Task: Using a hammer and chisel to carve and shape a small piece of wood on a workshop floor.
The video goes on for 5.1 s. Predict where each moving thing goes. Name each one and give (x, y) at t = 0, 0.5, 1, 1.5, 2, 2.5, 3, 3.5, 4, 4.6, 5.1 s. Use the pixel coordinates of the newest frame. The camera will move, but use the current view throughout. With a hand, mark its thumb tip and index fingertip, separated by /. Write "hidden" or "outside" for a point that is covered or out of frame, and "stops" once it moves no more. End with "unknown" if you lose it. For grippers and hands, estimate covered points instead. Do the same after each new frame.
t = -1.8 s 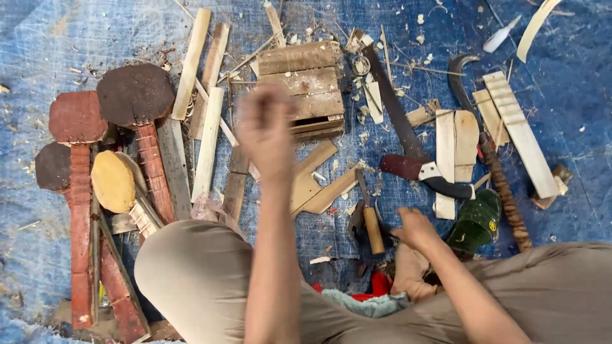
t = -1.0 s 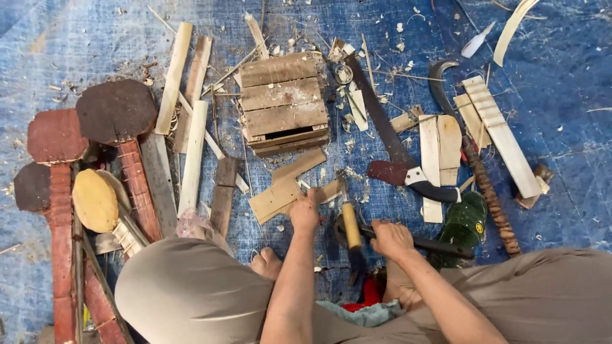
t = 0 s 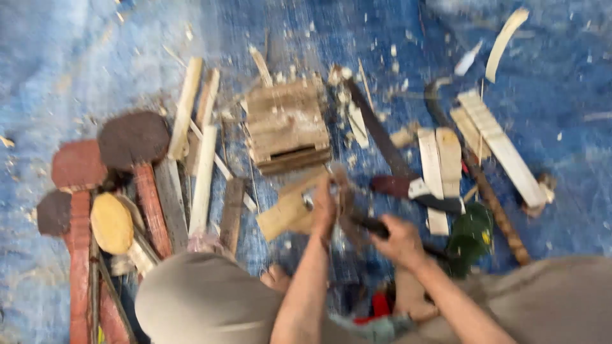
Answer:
claw hammer with black handle: (365, 221) (396, 188) (385, 195) (384, 198) (381, 196) (375, 197) (383, 202) (393, 196) (387, 196) stops
chisel with wooden handle: (337, 182) (333, 173) (340, 178) (345, 185) (350, 189) (348, 189) (346, 191) (334, 180) (337, 179) stops
left hand: (347, 191)/(340, 181) (342, 184)/(345, 168) (345, 193)/(350, 178) (354, 196)/(356, 184) (355, 192)/(356, 191) (355, 191)/(360, 189) (355, 195)/(348, 198) (342, 188)/(343, 174) stops
right hand: (373, 237)/(378, 226) (392, 201)/(404, 198) (384, 204)/(397, 207) (381, 204)/(395, 210) (378, 211)/(393, 212) (391, 216)/(394, 197) (408, 221)/(415, 228) (400, 207)/(400, 207) (394, 218)/(401, 208) (393, 210)/(398, 213) (395, 210)/(400, 208)

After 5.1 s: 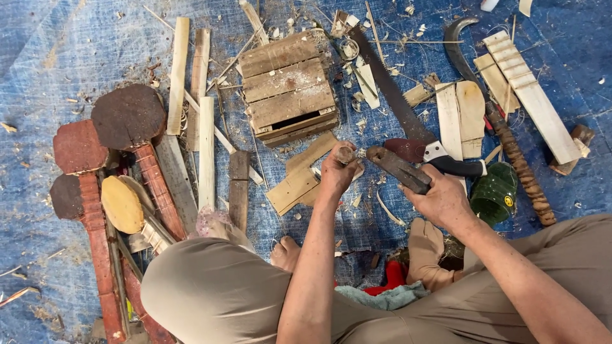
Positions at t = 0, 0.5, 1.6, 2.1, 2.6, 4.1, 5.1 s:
claw hammer with black handle: (399, 169) (396, 170) (406, 154) (386, 172) (383, 170) (408, 161) (413, 173)
left hand: (356, 162)/(352, 150) (360, 163)/(355, 151) (360, 162)/(360, 162) (360, 162)/(357, 162) (365, 163)/(359, 160) (363, 169)/(357, 154) (362, 170)/(358, 161)
right hand: (408, 182)/(414, 179) (406, 184)/(411, 182) (404, 178)/(409, 175) (403, 193)/(410, 181) (400, 188)/(405, 173) (407, 185)/(412, 172) (404, 199)/(407, 186)

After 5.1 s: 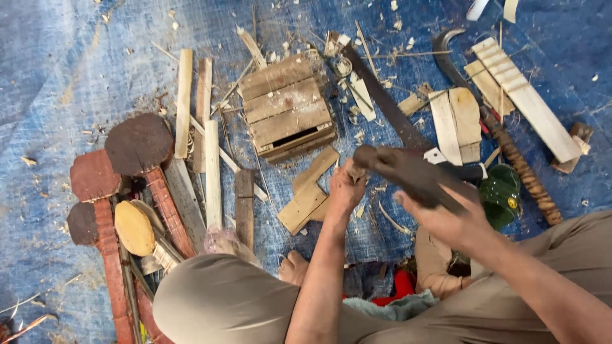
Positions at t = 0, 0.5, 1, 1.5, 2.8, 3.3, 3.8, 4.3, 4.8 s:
claw hammer with black handle: (409, 175) (379, 177) (389, 176) (472, 193) (433, 203) (427, 210) stops
chisel with wooden handle: (353, 169) (353, 171) (360, 167) (356, 166) (331, 156) (335, 148) (238, 155) (230, 161) (231, 159)
thin curved wood sliver: (392, 221) (392, 221) (392, 221) (392, 221) (392, 221) (360, 235) (332, 248) (325, 237) (325, 237)
left hand: (365, 177)/(360, 169) (361, 180)/(364, 176) (366, 174)/(367, 168) (368, 172)/(363, 163) (351, 167)/(341, 152) (358, 159)/(348, 136) (269, 166)/(256, 136) (259, 161)/(242, 135) (256, 162)/(245, 134)
right hand: (406, 202)/(408, 190) (403, 192)/(402, 174) (412, 200)/(418, 182) (408, 192)/(410, 182) (433, 204)/(433, 196) (372, 207)/(373, 206) (336, 226)/(340, 219) (338, 198)/(343, 200) (350, 189)/(352, 189)

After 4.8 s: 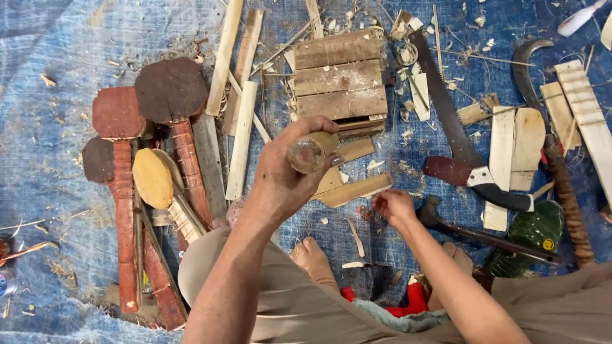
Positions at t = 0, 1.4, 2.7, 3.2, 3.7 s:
claw hammer with black handle: (464, 230) (461, 228) (555, 212) (546, 216) (540, 218)
chisel with wooden handle: (311, 152) (364, 148) (367, 178) (372, 186) (372, 188)
left hand: (334, 161)/(336, 129) (376, 167)/(381, 137) (382, 193)/(382, 174) (384, 199)/(387, 182) (382, 201)/(387, 183)
right hand: (384, 192)/(384, 192) (457, 232)/(456, 224) (491, 214)/(499, 214) (485, 216)/(491, 217) (482, 219)/(485, 220)

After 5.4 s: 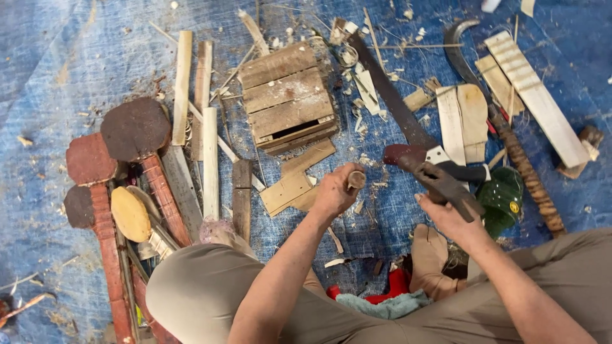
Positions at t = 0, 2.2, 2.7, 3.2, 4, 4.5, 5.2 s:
claw hammer with black handle: (438, 185) (390, 179) (383, 158) (427, 172) (420, 174) (415, 176) (411, 177)
chisel with wooden handle: (356, 180) (355, 170) (355, 166) (339, 158) (340, 162) (345, 165) (346, 167)
left hand: (359, 186)/(363, 172) (361, 179)/(354, 168) (357, 172)/(355, 159) (353, 171)/(350, 152) (354, 173)/(351, 154) stops
right hand: (418, 198)/(426, 198) (393, 189)/(400, 180) (399, 175)/(395, 159) (434, 182)/(437, 177) (426, 185)/(428, 178) (424, 189)/(426, 179) (416, 180)/(424, 179)

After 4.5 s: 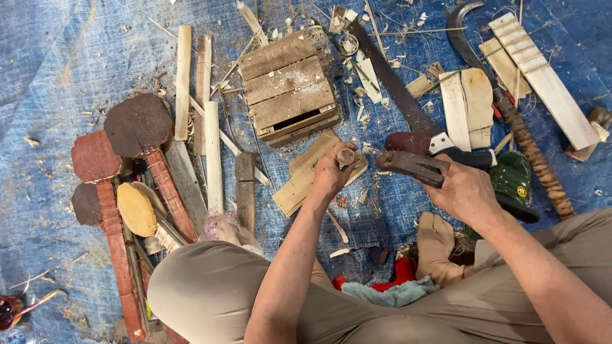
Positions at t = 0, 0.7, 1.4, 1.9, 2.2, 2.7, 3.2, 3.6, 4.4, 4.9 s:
claw hammer with black handle: (419, 167) (415, 168) (457, 206) (506, 198) (398, 140) (455, 146) (446, 146) (442, 148) (423, 157) (421, 160)
chisel with wooden handle: (346, 158) (347, 159) (357, 161) (359, 159) (356, 158) (348, 150) (361, 159) (359, 159) (364, 159) (363, 163)
left hand: (358, 168)/(355, 148) (359, 163)/(356, 146) (361, 165)/(363, 148) (361, 161)/(360, 148) (356, 162)/(356, 147) (361, 162)/(357, 142) (368, 169)/(366, 150) (367, 169)/(365, 149) (369, 166)/(369, 151) (368, 166)/(369, 153)
right hand: (428, 180)/(430, 170) (420, 172)/(428, 170) (414, 193)/(423, 176) (423, 184)/(434, 168) (408, 159)/(423, 146) (449, 167)/(454, 151) (443, 169)/(449, 156) (440, 172)/(447, 166) (426, 179)/(430, 169) (425, 182)/(431, 170)

